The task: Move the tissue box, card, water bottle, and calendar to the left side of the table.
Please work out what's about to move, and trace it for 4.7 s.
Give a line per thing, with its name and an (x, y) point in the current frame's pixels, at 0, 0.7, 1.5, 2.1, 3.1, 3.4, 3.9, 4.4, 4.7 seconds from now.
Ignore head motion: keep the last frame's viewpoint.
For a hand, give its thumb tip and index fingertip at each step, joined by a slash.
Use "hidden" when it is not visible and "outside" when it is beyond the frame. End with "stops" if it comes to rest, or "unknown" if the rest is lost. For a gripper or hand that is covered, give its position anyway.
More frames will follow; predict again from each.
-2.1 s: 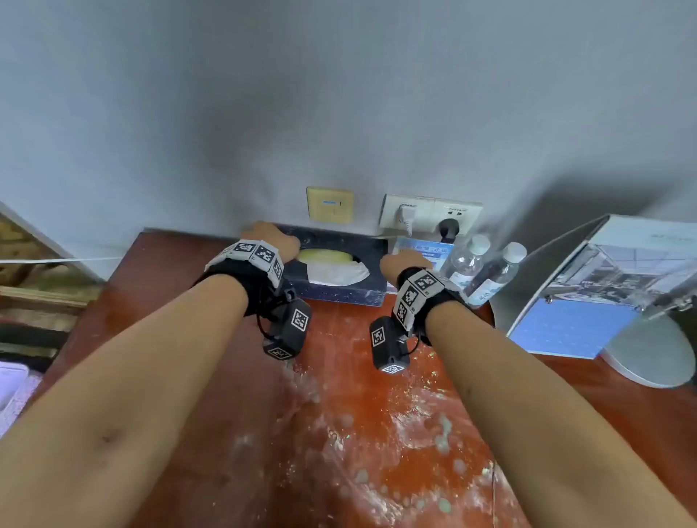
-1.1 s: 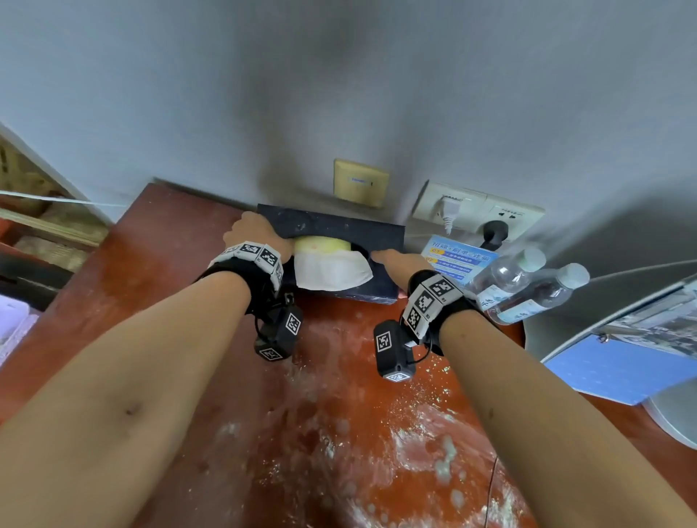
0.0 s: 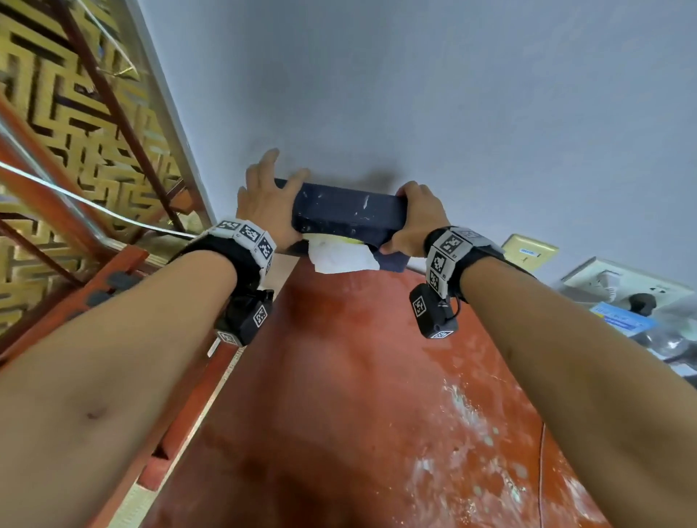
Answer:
dark blue tissue box: (346, 223) (367, 226) stops
blue card in acrylic stand: (622, 319) (622, 319) (622, 319) (622, 319) (575, 333) (468, 304) (317, 257) (319, 241) (320, 240)
left hand: (306, 234)/(304, 172) (328, 225)/(322, 185) (340, 241)/(331, 198) (565, 310)/(564, 270) (574, 301)/(573, 297) (459, 273)/(457, 274) (296, 222)/(298, 222) (296, 203)/(299, 203) (295, 202)/(298, 203)
right hand: (379, 248)/(397, 204) (386, 248)/(416, 222) (400, 257)/(412, 228) (615, 327)/(617, 305) (624, 322)/(615, 315) (503, 291)/(502, 284) (337, 243)/(336, 239) (338, 222)/(335, 221) (339, 219)/(338, 219)

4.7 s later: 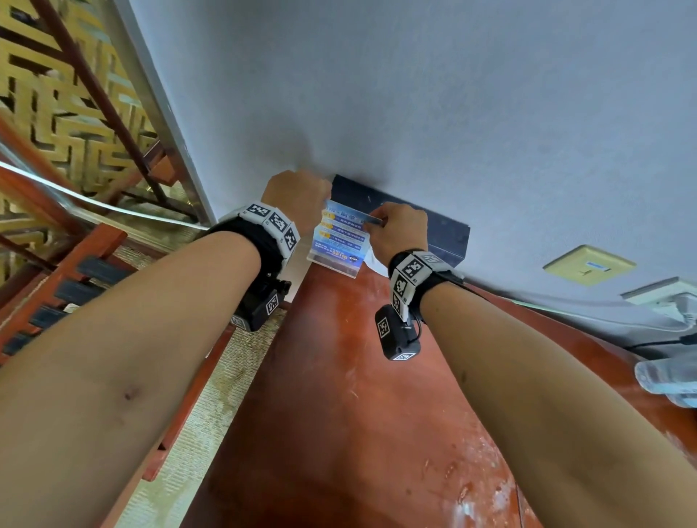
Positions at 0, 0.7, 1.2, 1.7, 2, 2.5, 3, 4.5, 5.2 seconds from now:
dark blue tissue box: (403, 222) (409, 236) (415, 243) stops
clear water bottle with white cap: (668, 373) (668, 373) (668, 373) (668, 373) (677, 384) (640, 378) (446, 344) (303, 306) (313, 321)
clear water bottle with white cap: (684, 398) (684, 398) (684, 398) (684, 398) outside outside (516, 334) (331, 262) (335, 271)
left hand: (318, 197)/(319, 197) (412, 248)/(415, 218) outside outside outside outside/(692, 346) (483, 323)/(457, 309) (324, 264)/(294, 261) (336, 265)/(299, 253)
right hand: (371, 219)/(369, 219) (452, 264)/(471, 234) outside outside outside outside (549, 320)/(558, 296) (326, 245)/(325, 215) (337, 243)/(349, 216)

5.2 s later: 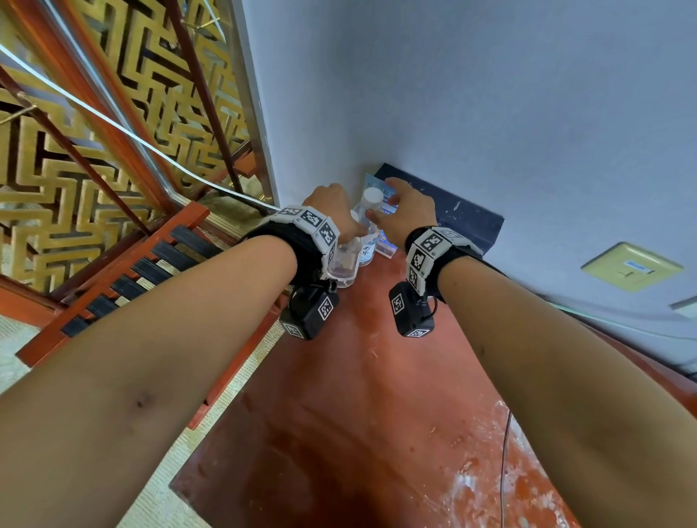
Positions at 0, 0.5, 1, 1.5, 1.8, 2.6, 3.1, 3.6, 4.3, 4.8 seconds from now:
desk calendar with blue page: outside outside outside outside outside outside (488, 283) (417, 263) (402, 243) (397, 243)
left hand: (371, 227)/(342, 214) (512, 220)/(478, 187) outside outside outside outside (565, 287)/(534, 253) (428, 242)/(429, 231) (400, 211)/(391, 203) (393, 209)/(381, 198)
right hand: (375, 209)/(389, 190) (541, 237)/(545, 226) outside outside outside outside (601, 249)/(587, 219) (474, 210)/(454, 197) (446, 185)/(425, 169) (439, 184)/(417, 164)

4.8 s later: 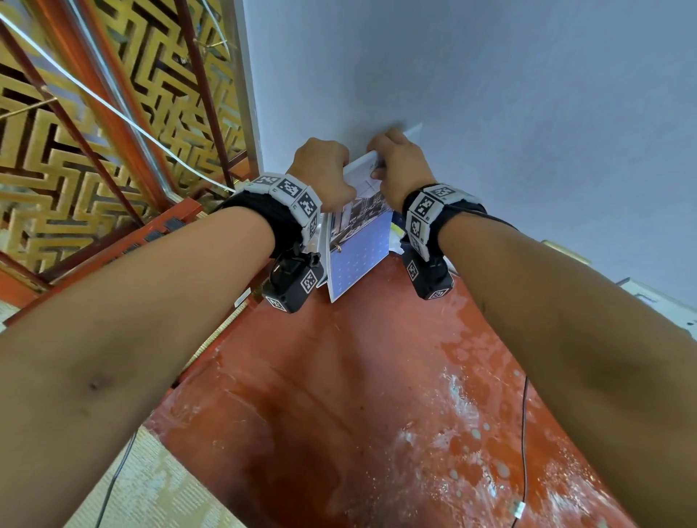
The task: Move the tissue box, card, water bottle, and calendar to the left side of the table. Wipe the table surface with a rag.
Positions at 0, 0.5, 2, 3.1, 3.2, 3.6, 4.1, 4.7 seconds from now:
green rag: hidden hidden hidden (174, 303) (165, 300) (166, 279) (231, 356) (243, 377)
left hand: (348, 189)/(339, 180) (357, 187)/(332, 163) (123, 291)/(126, 273) (146, 294)/(144, 297) (149, 287)/(151, 287) (162, 265)/(163, 271) (255, 321)/(239, 327) (224, 361)/(258, 334)
right hand: (387, 174)/(372, 158) (380, 183)/(368, 139) (181, 296)/(165, 282) (181, 307)/(186, 311) (178, 294)/(179, 301) (180, 252)/(187, 264) (264, 317)/(268, 327) (274, 365)/(289, 370)

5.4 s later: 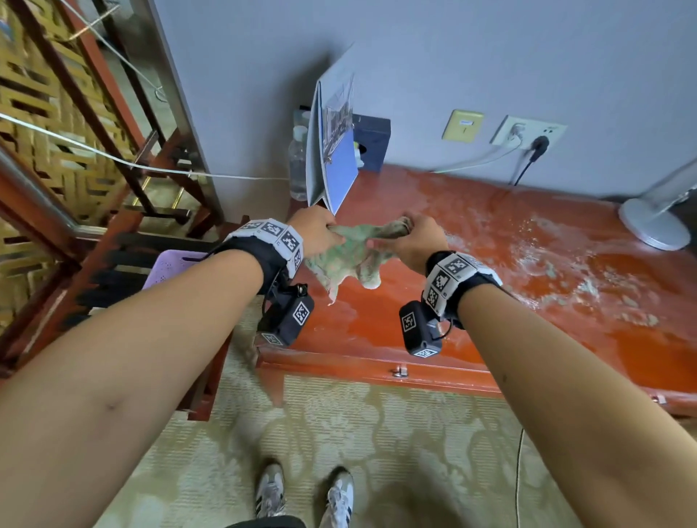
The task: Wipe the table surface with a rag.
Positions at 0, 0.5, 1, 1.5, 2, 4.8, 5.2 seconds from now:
green rag: (351, 256) (366, 288) (352, 299) (316, 293) (323, 303) (302, 239) (309, 251)
left hand: (344, 238)/(327, 240) (351, 273)/(327, 246) (297, 283)/(266, 278) (272, 288)/(258, 299) (284, 282)/(263, 282) (283, 250)/(261, 273) (287, 249)/(268, 274)
right hand: (367, 239)/(393, 234) (420, 258)/(413, 254) (373, 295)/(382, 278) (292, 305)/(299, 279) (298, 330)/(298, 303) (281, 230)/(285, 209) (301, 248)/(305, 227)

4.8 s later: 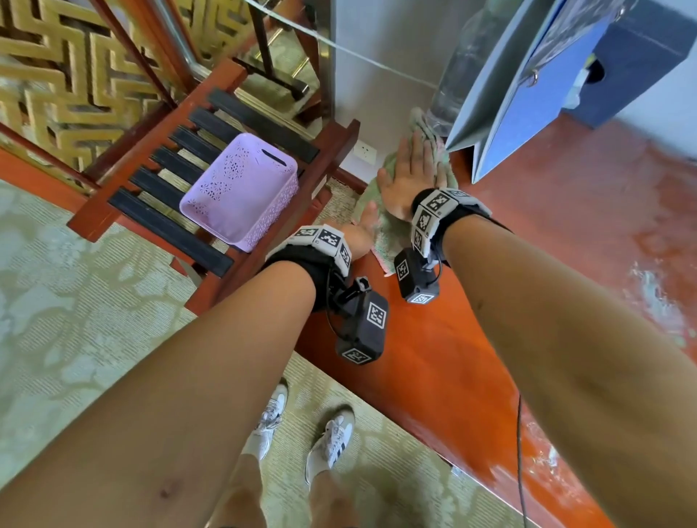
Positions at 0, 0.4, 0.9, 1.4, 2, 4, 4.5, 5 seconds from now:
green rag: (408, 196) (409, 221) (420, 200) (447, 255) (430, 257) (550, 184) (563, 170) (560, 208)
left hand: (371, 210)/(328, 226) (377, 211)/(338, 231) (356, 232)/(350, 233) (383, 225)/(362, 195) (361, 213)/(332, 202) unknown
right hand: (384, 170)/(406, 137) (399, 214)/(422, 180) (411, 184)/(447, 160) (444, 248)/(482, 222) (394, 253)/(420, 219) (524, 163)/(537, 144) (542, 145)/(556, 129) (538, 191)/(559, 170)

